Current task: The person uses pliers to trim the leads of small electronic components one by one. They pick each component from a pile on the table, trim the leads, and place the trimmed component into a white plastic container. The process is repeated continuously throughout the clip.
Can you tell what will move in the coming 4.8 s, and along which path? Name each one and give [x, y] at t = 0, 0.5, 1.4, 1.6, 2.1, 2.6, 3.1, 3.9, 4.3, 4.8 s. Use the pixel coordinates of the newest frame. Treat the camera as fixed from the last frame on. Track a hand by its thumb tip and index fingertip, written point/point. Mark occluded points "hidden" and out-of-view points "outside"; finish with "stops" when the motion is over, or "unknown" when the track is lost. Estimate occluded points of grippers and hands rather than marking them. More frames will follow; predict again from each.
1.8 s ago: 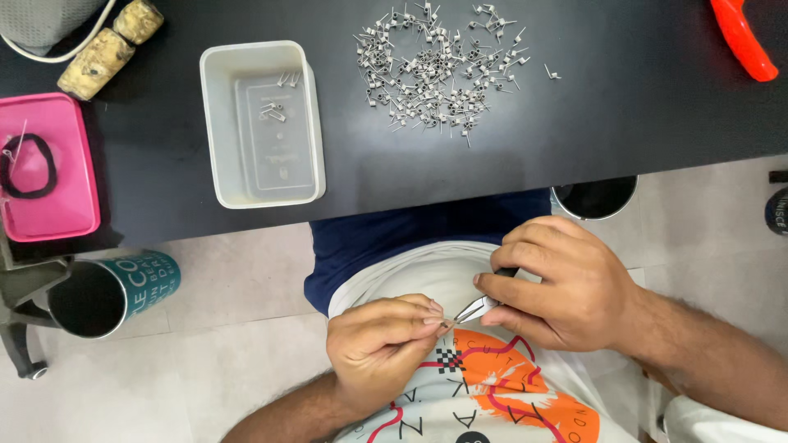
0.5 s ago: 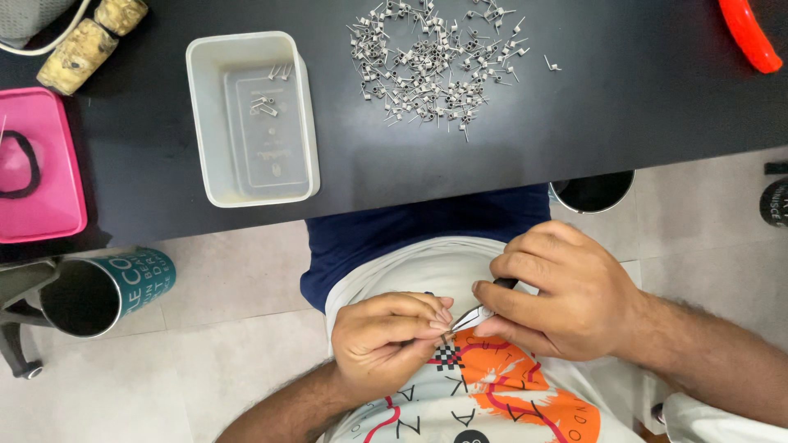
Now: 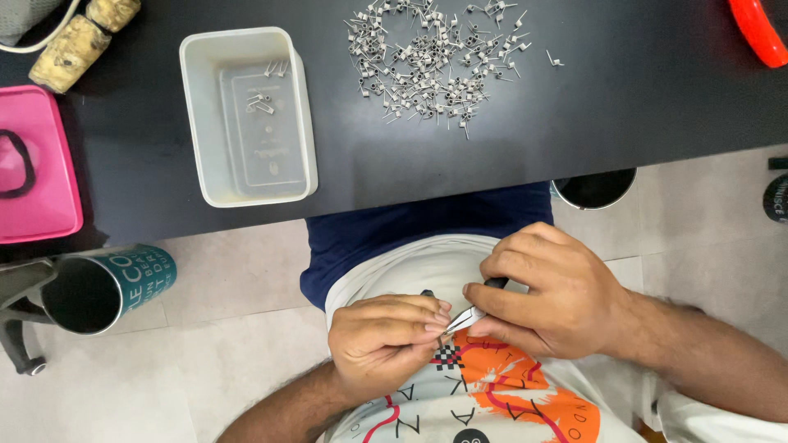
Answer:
black-handled needle-nose pliers: [479, 310] [483, 313] [486, 314] [488, 315] [487, 304] [486, 306] [508, 260] [491, 219] [495, 232] [481, 224]
thin black-handled screwdriver: [436, 319] [436, 320] [436, 318] [435, 318] [435, 317] [435, 315] [421, 279] [423, 243] [430, 245] [421, 240]
small metal coil component: [443, 337] [445, 339] [448, 339] [448, 339] [447, 333] [446, 332] [445, 262] [446, 203] [453, 216] [439, 206]
left hand: [443, 337]/[437, 332] [443, 338]/[437, 336] [447, 337]/[442, 331] [447, 337]/[442, 333] [442, 331]/[438, 327] [445, 331]/[437, 328] [446, 283]/[439, 270] [436, 245]/[440, 206] [443, 253]/[446, 219] [434, 244]/[433, 207]
right hand: [469, 328]/[472, 298] [470, 333]/[479, 295] [477, 332]/[480, 293] [470, 334]/[482, 292] [477, 322]/[482, 284] [466, 327]/[479, 287] [481, 259]/[483, 249] [477, 222]/[483, 201] [485, 236]/[494, 214] [468, 225]/[479, 204]

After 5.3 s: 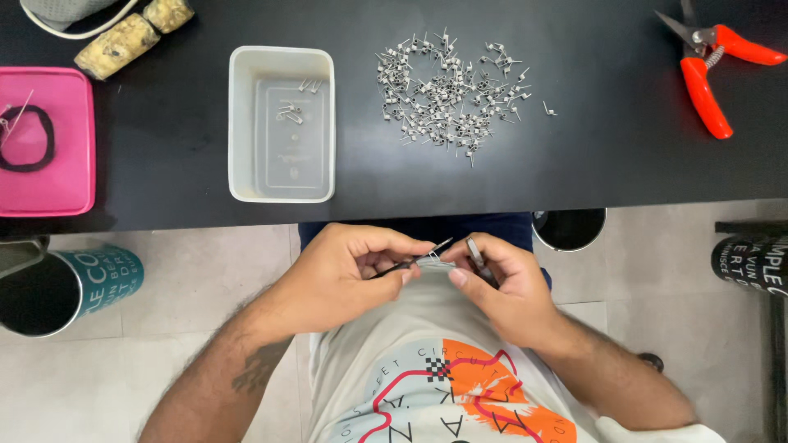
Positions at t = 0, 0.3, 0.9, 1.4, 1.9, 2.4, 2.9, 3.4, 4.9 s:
black-handled needle-nose pliers: [483, 267] [482, 269] [617, 170] [578, 113] [543, 239] [504, 245] [483, 279] [477, 267] [492, 261]
thin black-handled screwdriver: [400, 266] [392, 269] [238, 125] [402, 245] [433, 268] [424, 300] [406, 288] [414, 285] [414, 280]
small metal coil component: [432, 255] [430, 258] [351, 168] [277, 85] stops
small metal coil component: [549, 111] [549, 111] [549, 111] [514, 176] [477, 243] [454, 269] [416, 256] [425, 254] [435, 254]
left hand: [412, 275]/[434, 248] [401, 280]/[426, 254] [179, 144]/[222, 114] [426, 248]/[445, 222] [450, 272]/[463, 249] [445, 295]/[456, 279] [413, 283]/[418, 259] [419, 286]/[426, 254] [426, 290]/[440, 259]
right hand: [451, 272]/[446, 262] [450, 280]/[448, 268] [591, 157]/[601, 138] [563, 110]/[573, 112] [483, 243]/[495, 236] [460, 270]/[459, 233] [467, 283]/[463, 279] [466, 265]/[455, 266] [461, 267]/[449, 248]

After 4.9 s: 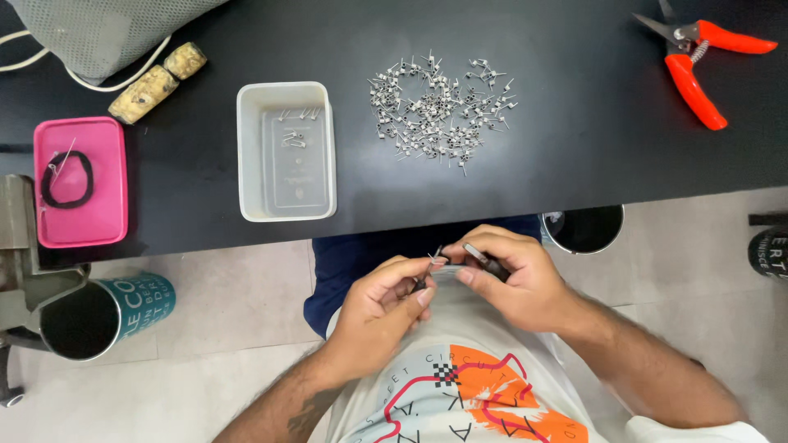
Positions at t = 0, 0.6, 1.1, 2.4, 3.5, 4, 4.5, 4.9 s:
black-handled needle-nose pliers: [490, 263] [496, 261] [475, 267] [466, 281] [473, 317] [477, 330] [488, 318] [485, 318]
thin black-handled screwdriver: [417, 285] [414, 301] [410, 288] [401, 295] [422, 342] [438, 344] [435, 340] [433, 339]
small metal coil component: [435, 260] [450, 280] [416, 256] [414, 270] [433, 347] [446, 359] [444, 346] [441, 343]
left hand: [429, 294]/[441, 264] [435, 303]/[453, 280] [418, 293]/[413, 256] [405, 255]/[406, 304] [430, 355]/[425, 346] [439, 372]/[437, 358] [440, 356]/[433, 353] [440, 350]/[432, 349]
right hand: [460, 271]/[448, 253] [457, 272]/[460, 271] [464, 270]/[457, 260] [448, 283]/[457, 283] [465, 335]/[469, 309] [469, 348]/[472, 314] [484, 333]/[479, 304] [477, 336]/[478, 309]

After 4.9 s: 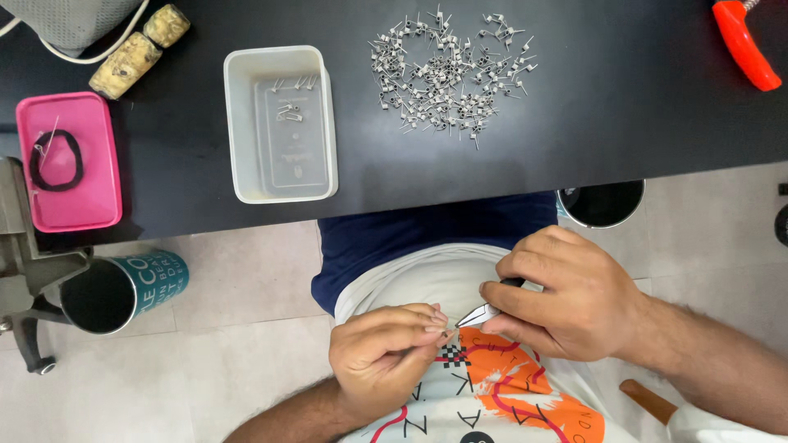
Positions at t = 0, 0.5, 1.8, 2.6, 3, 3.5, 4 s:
black-handled needle-nose pliers: [495, 306] [494, 315] [483, 317] stops
left hand: [446, 338]/[438, 338] [443, 343]/[438, 315] [442, 343]/[438, 340] stops
right hand: [486, 326]/[488, 296] [488, 334]/[484, 300] [469, 333]/[481, 306] stops

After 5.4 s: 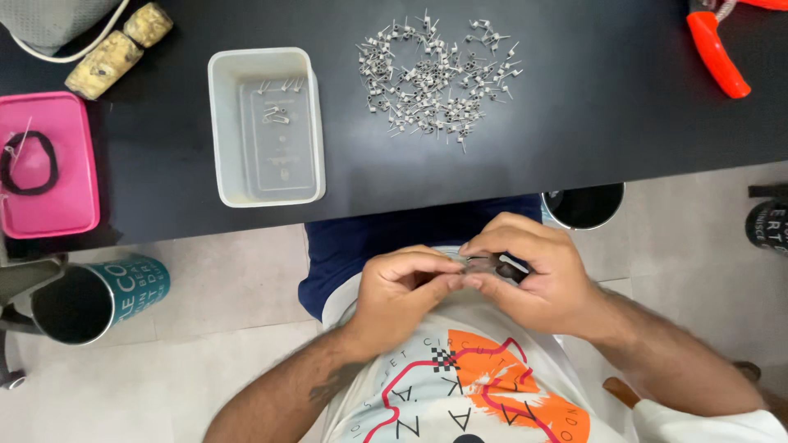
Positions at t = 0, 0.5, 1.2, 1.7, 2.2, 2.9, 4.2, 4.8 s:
black-handled needle-nose pliers: [502, 265] [483, 228] [477, 240] [468, 235] [470, 240] [474, 260] [512, 80] [556, 224]
thin black-handled screwdriver: [422, 277] [415, 247] [420, 251] [414, 249] [424, 251] [400, 272] [258, 157] [425, 274]
small metal coil component: [461, 266] [432, 215] [435, 229] [426, 224] [429, 228] [435, 255] hidden [275, 135]
left hand: [461, 279]/[459, 268] [427, 249]/[428, 212] [430, 262]/[430, 227] [425, 254]/[425, 221] [433, 258]/[429, 226] [414, 280]/[433, 248] [274, 170]/[286, 84] [442, 259]/[467, 242]
right hand: [464, 278]/[463, 256] [470, 228]/[474, 214] [462, 244]/[478, 218] [453, 241]/[467, 213] [454, 246]/[469, 219] [432, 266]/[437, 263] [506, 86]/[515, 82] [481, 241]/[508, 234]

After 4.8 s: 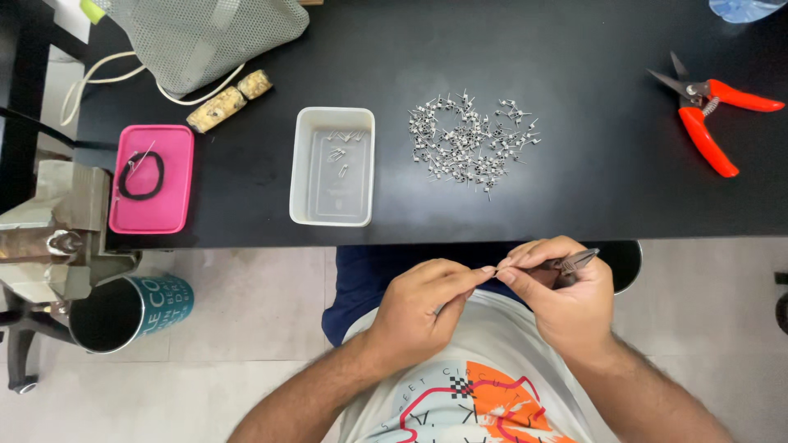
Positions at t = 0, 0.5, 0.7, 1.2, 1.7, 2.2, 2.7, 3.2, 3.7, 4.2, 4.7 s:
black-handled needle-nose pliers: [568, 265] [515, 267] [507, 285] [493, 286] [489, 295] [483, 315] [492, 286] [499, 287] [508, 290] [497, 284] [494, 289]
thin black-handled screwdriver: [453, 295] [448, 308] [432, 302] [438, 300] [429, 302] [415, 324] [435, 300] [439, 308] [438, 316] [438, 303] [435, 297]
small metal coil component: [496, 271] [481, 287] [443, 276] [445, 273] [443, 283] [439, 297] [454, 277] [464, 288] [470, 298] [449, 272] [450, 275]
left hand: [468, 284]/[490, 271] [468, 303]/[481, 283] [442, 305]/[443, 279] [441, 300]/[448, 275] [430, 309]/[422, 295] [437, 290]/[414, 330] [445, 301]/[455, 269] [457, 314]/[471, 290] [457, 324]/[472, 306] [442, 307]/[451, 276] [442, 303]/[448, 277]
right hand: [502, 275]/[525, 269] [472, 296]/[482, 257] [505, 306]/[489, 298] [483, 285]/[478, 287] [476, 295]/[482, 296] [469, 317]/[482, 317] [482, 286]/[483, 290] [472, 281]/[468, 282] [474, 300]/[473, 298] [484, 284]/[483, 278] [478, 288]/[483, 289]

